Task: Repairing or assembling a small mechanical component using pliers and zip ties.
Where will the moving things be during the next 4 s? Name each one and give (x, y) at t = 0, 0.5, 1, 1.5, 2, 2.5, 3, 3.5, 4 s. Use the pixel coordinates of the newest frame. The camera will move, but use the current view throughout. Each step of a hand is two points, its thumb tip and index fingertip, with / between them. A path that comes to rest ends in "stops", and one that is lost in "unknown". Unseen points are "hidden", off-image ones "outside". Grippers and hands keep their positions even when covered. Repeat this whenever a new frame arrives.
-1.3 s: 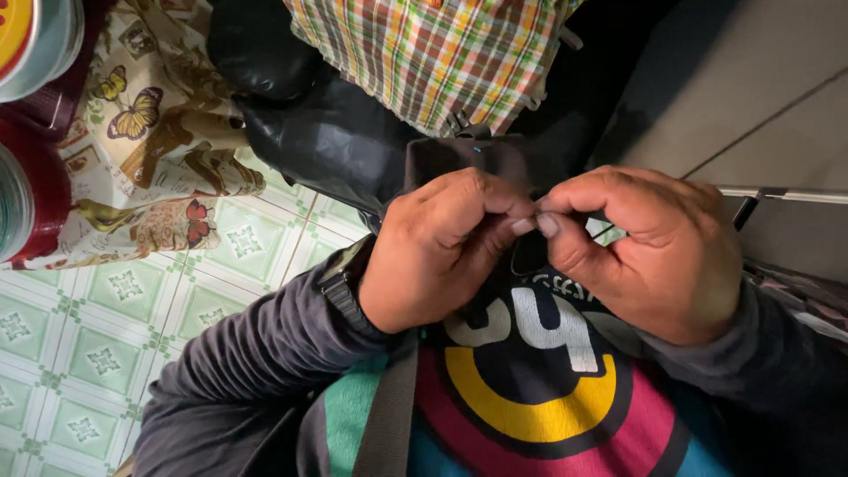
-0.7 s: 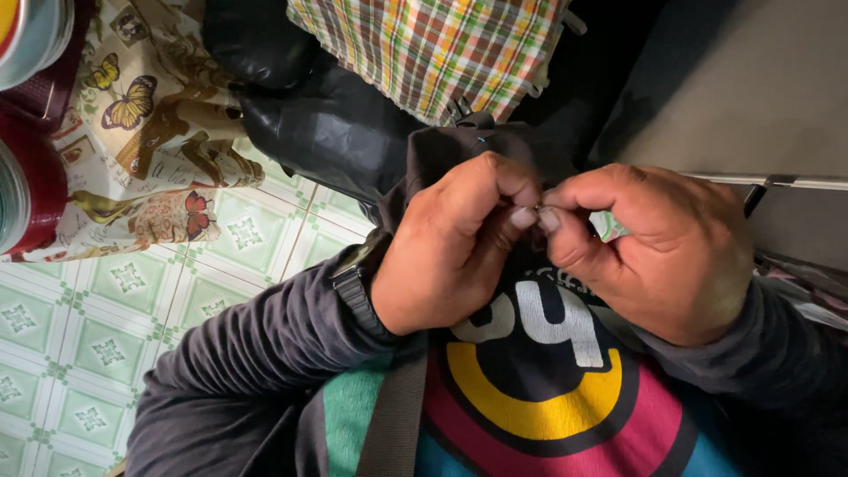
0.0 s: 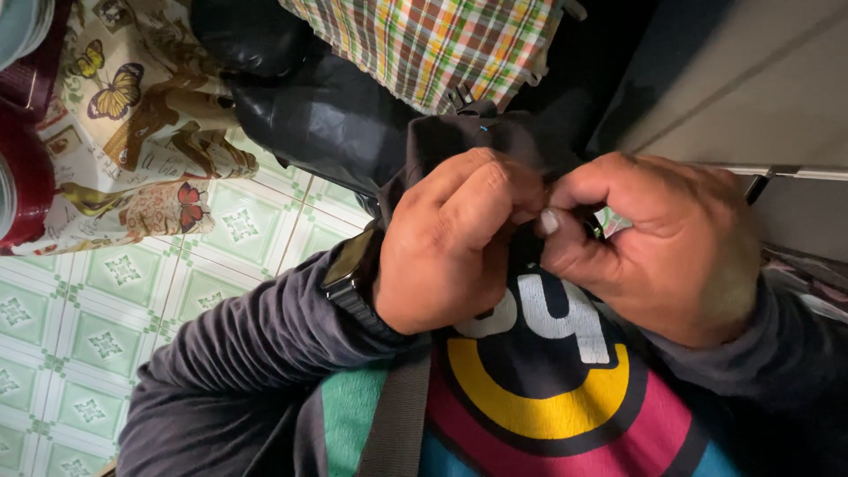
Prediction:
thin black wire: hidden hidden (543, 196) (547, 212) hidden hidden hidden (529, 193) (507, 182)
left hand: (513, 215)/(522, 208) (515, 227)/(538, 207) (536, 196)/(519, 204) (541, 212)/(532, 207) (547, 227)/(545, 216) (553, 236)/(544, 224) (546, 238)/(543, 228) (512, 192)/(513, 203) (502, 184)/(491, 192)
right hand: (528, 234)/(567, 201) (530, 223)/(550, 203) (558, 194)/(557, 189) (558, 212)/(564, 209) (569, 250)/(576, 230) (562, 241)/(582, 223) (557, 251)/(576, 229) (560, 205)/(546, 192) (530, 196)/(534, 171)

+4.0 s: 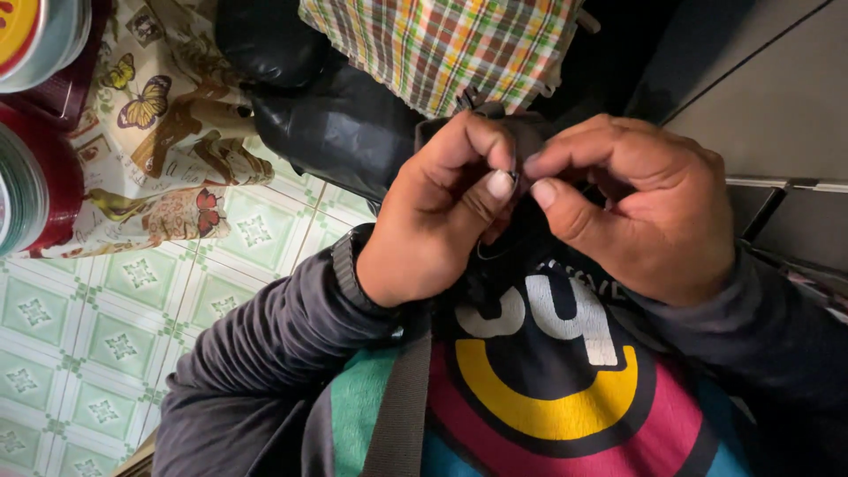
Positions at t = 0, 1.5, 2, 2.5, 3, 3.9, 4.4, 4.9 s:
thin black wire: (515, 178) (537, 201) (541, 189) (549, 183) (542, 183) (544, 131) (624, 60) (664, 104)
left hand: (511, 180)/(500, 187) (529, 214)/(524, 201) (529, 208)/(523, 201) (543, 202)/(528, 181) (539, 203)/(525, 177) (520, 136)/(533, 123) (599, 75)/(606, 62) (634, 126)/(629, 128)
right hand: (539, 191)/(542, 167) (544, 204)/(552, 189) (551, 190)/(556, 181) (562, 185)/(568, 171) (555, 182)/(564, 174) (773, 223)/(839, 181) unknown

